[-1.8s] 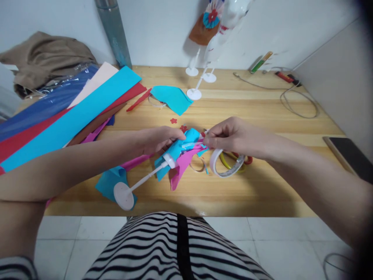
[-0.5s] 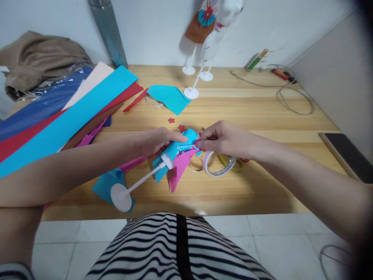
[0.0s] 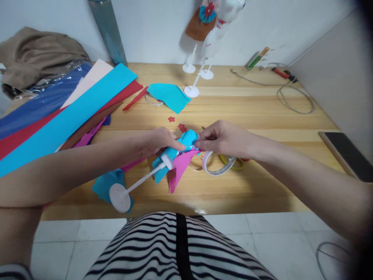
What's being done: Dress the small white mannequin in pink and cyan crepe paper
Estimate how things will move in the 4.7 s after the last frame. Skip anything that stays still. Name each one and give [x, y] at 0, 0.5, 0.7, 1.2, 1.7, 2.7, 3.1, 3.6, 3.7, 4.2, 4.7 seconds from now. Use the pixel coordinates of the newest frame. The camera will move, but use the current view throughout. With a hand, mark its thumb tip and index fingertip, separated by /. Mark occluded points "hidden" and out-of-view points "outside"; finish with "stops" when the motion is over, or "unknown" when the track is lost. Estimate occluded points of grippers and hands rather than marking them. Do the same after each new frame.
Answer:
small white mannequin on a stand: [171, 156] [172, 157] [173, 157] [172, 156] [169, 157] [172, 156] [167, 157] [167, 156] [166, 154] [162, 145] [178, 155]
pink crepe paper piece: [180, 166] [182, 168] [184, 167] [189, 167] [186, 168] [192, 166] [186, 166] [185, 166] [184, 164] [180, 155] [195, 170]
cyan crepe paper piece: [185, 141] [184, 140] [184, 138] [180, 136] [179, 138] [183, 135] [176, 138] [177, 138] [176, 135] [172, 126] [188, 140]
white tape roll: [219, 159] [216, 158] [213, 158] [212, 157] [212, 157] [214, 155] [216, 151] [219, 138] [218, 135] [209, 129] [199, 109]
left hand: [190, 150]/[178, 150] [185, 152]/[178, 152] [186, 151]/[177, 151] [179, 148]/[176, 151] [180, 149]/[175, 152] [183, 147]/[180, 150] [178, 148]/[173, 150] [181, 149]/[172, 150] unknown
right hand: [190, 147]/[207, 152] [193, 147]/[212, 152] [194, 144]/[210, 151] [192, 141]/[211, 146] [184, 143]/[210, 147] [199, 139]/[208, 147] [207, 121]/[208, 143] [203, 138]/[211, 143] [200, 137]/[206, 140] [202, 131]/[203, 135] [192, 124]/[189, 133]

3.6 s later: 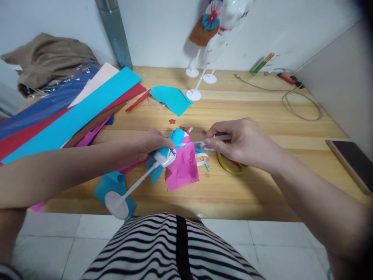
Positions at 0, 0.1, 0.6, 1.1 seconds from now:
small white mannequin on a stand: [166, 156] [165, 154] [161, 145] [176, 156]
pink crepe paper piece: [182, 166] [182, 164] [179, 156] [192, 172]
cyan crepe paper piece: [175, 138] [175, 136] [172, 127] [186, 142]
white tape roll: [217, 141] [216, 138] [209, 132] [198, 111]
right hand: [201, 140]/[209, 145] [199, 139]/[205, 142] [201, 133]/[203, 138] [190, 126]/[188, 135]

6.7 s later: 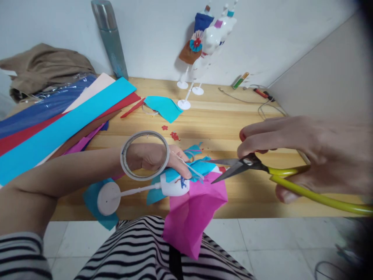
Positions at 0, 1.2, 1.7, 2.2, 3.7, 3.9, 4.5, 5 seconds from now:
small white mannequin on a stand: [176, 184] [178, 187] [177, 188] [176, 188] hidden [165, 176] [155, 179] [152, 167]
pink crepe paper piece: [192, 212] [196, 220] [195, 223] [193, 222] hidden [179, 197] [172, 204] [170, 184]
cyan crepe paper piece: [195, 169] [200, 172] [201, 173] [200, 173] hidden [182, 165] [173, 163] [170, 149]
white tape roll: [145, 156] [148, 156] [147, 157] [146, 156] [132, 144] [136, 129] [128, 120] [128, 120]
scissors with red and yellow handles: [265, 169] [250, 177] [246, 176] [244, 175] [192, 141] [175, 124] [159, 122] [154, 121]
left hand: [193, 180]/[184, 177] [194, 187]/[188, 182] stops
right hand: [254, 188]/[238, 165] [246, 183]/[233, 181] [232, 180]/[235, 180] [243, 175]/[226, 175] [202, 137]/[183, 141] [179, 128]/[172, 124] [166, 126]/[154, 117] [182, 100]/[172, 104]

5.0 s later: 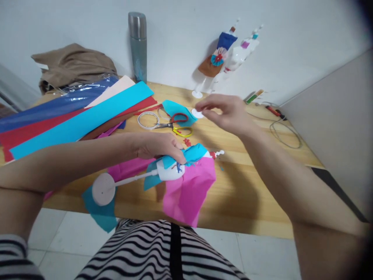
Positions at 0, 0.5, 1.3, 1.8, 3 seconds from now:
small white mannequin on a stand: [171, 169] [176, 167] [175, 168] [175, 170] [179, 172]
pink crepe paper piece: [189, 188] [193, 188] [185, 176] [184, 177] [189, 185]
cyan crepe paper piece: [191, 154] [195, 153] [196, 154] [196, 153] [198, 158]
left hand: [188, 167]/[176, 165] [193, 163]/[183, 164] [191, 165]/[179, 161] [194, 166]/[182, 161] [194, 168]/[185, 167]
right hand: [203, 108]/[193, 111] [216, 181]/[208, 179] [202, 163]/[201, 169] [200, 165]/[200, 169] [208, 173]/[205, 178]

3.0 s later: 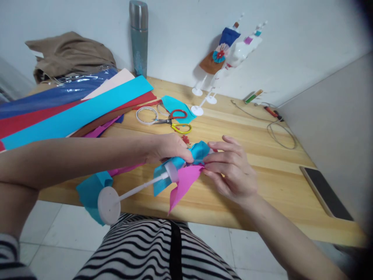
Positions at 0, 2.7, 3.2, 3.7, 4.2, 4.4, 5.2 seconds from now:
small white mannequin on a stand: [176, 166] [176, 163] [183, 121] [188, 119] [193, 116] [195, 115] [198, 115]
pink crepe paper piece: [186, 180] [186, 168] [199, 123] [204, 120] [208, 118] [205, 122] [201, 126]
cyan crepe paper piece: [196, 152] [195, 145] [202, 96] [207, 97] [211, 98] [213, 100] [213, 103]
left hand: [191, 163]/[183, 161] [195, 159]/[185, 161] [198, 114]/[190, 123] unknown
right hand: [205, 168]/[202, 173] [207, 149]/[209, 128] [224, 123]/[221, 127] [261, 72]/[246, 58] [242, 85]/[240, 68] [251, 85]/[268, 56] [221, 102]/[221, 93]

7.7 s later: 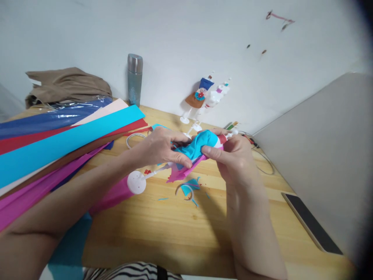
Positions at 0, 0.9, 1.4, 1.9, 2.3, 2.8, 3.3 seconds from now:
left hand: [194, 164]/[179, 155] [188, 170]/[178, 153] [187, 142]/[175, 149] [180, 146]/[170, 153] [187, 151]/[169, 157] [177, 144]/[168, 155] [167, 156]/[165, 163]
right hand: [196, 149]/[204, 141] [196, 147]/[202, 142] [197, 146]/[202, 144] [194, 151]/[203, 145] [193, 152]/[201, 143] [193, 153]/[198, 149] [194, 150]/[200, 146]

